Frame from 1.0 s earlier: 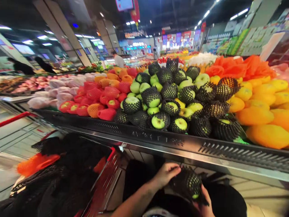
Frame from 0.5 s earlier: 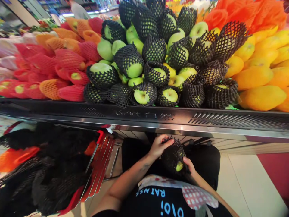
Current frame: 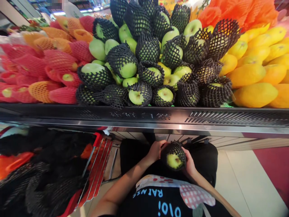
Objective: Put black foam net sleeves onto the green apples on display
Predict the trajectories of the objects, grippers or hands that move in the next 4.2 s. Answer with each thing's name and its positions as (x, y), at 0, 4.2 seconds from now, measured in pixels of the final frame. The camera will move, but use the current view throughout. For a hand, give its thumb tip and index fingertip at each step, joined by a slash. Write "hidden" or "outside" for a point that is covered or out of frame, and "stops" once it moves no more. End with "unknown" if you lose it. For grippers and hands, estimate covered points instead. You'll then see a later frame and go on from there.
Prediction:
green apple: (174, 157) (92, 53)
black foam net sleeve: (173, 154) (92, 50)
left hand: (170, 143)/(166, 151) (111, 147)/(108, 143)

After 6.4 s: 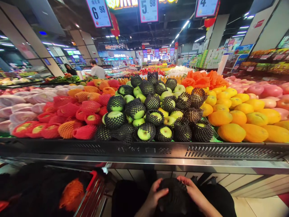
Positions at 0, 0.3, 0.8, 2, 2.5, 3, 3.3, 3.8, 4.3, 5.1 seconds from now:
green apple: (169, 121) (169, 121) hidden (187, 183) (177, 190) (165, 180) (165, 181) (163, 185) (169, 193) (163, 186)
black foam net sleeve: (173, 195) (159, 192) (154, 191) (161, 211) (170, 203) (166, 196) (165, 196) (167, 199) (170, 195) (161, 186)
left hand: (167, 189)/(165, 180) (158, 183)/(155, 185) (154, 186)/(151, 186) outside/(170, 206) (171, 193)/(169, 179) (164, 182)/(167, 176) (162, 187)/(162, 170) (158, 192)/(166, 179) (165, 202)/(172, 191) (161, 183)/(163, 178)
right hand: (178, 185)/(172, 186) (187, 189)/(178, 181) (174, 128)/(167, 116) (189, 195)/(183, 171) (180, 198)/(171, 182) (180, 189)/(174, 184) (177, 202)/(179, 195) (178, 190)/(178, 188) (171, 175)/(172, 180) (175, 181)/(166, 170)

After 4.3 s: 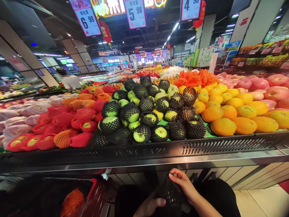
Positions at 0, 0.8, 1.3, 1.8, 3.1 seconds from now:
green apple: (168, 192) (163, 185) (172, 188) (175, 191) (171, 120)
black foam net sleeve: (169, 194) (161, 186) (172, 188) (174, 192) (171, 120)
left hand: (164, 201)/(172, 190) (160, 183)/(163, 178) (167, 176)/(170, 180) (167, 181)/(166, 171) (152, 176)/(156, 178)
right hand: (169, 174)/(171, 179) (173, 179)/(165, 170) (176, 200)/(172, 181) (183, 212)/(175, 174) (162, 125)/(162, 114)

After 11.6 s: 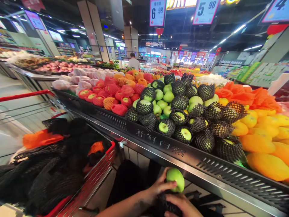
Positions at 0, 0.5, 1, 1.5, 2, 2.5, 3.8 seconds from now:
green apple: (175, 180) (177, 182) (180, 193) (177, 186) (177, 181) (177, 184) (184, 190)
black foam net sleeve: (170, 203) (178, 199) (180, 196) (177, 189) (177, 184) (178, 187) (184, 192)
left hand: (176, 185)/(174, 172) (176, 206)/(178, 174) (179, 202)/(180, 198) (174, 172)/(181, 180) (175, 174)/(177, 171) (177, 183)/(176, 174) (177, 176)/(173, 181)
right hand: (165, 216)/(160, 200) (177, 193)/(183, 197) (181, 182)/(184, 189) (182, 190)/(180, 173) (184, 193)/(182, 175) (190, 193)/(188, 175) (190, 193)/(185, 184)

